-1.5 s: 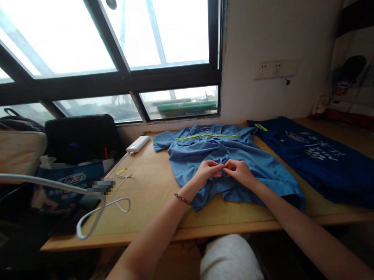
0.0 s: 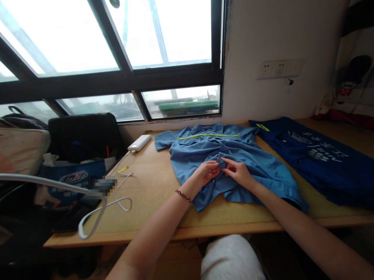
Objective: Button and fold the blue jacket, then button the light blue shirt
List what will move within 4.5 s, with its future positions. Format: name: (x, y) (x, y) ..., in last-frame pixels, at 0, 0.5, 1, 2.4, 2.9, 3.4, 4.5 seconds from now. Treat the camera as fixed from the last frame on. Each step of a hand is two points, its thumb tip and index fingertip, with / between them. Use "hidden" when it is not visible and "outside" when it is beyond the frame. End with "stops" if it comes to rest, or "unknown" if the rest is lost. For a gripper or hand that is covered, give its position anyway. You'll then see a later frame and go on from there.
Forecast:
light blue short-sleeved shirt with a neon stripe: (224, 159) (224, 159) (225, 159) (224, 171) (217, 195) (223, 217) (220, 194)
left hand: (220, 165)/(217, 162) (219, 166)/(215, 161) (227, 169)/(219, 162) (171, 231)/(169, 219) outside/(107, 260) outside/(148, 259) (212, 161)/(211, 153)
right hand: (223, 170)/(221, 158) (222, 172)/(219, 158) (228, 162)/(228, 174) (344, 208)/(324, 192) unknown

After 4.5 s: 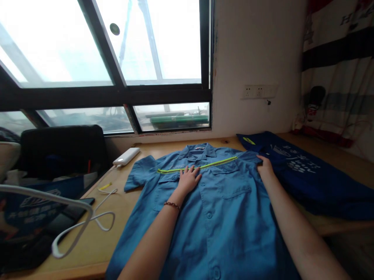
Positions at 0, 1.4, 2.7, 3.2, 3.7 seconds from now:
left hand: (201, 175)/(200, 167) (201, 175)/(200, 167) (130, 158)/(142, 155) (164, 193)/(169, 175) unknown
right hand: (255, 155)/(256, 154) (229, 165)/(232, 159) (224, 170)/(223, 164) stops

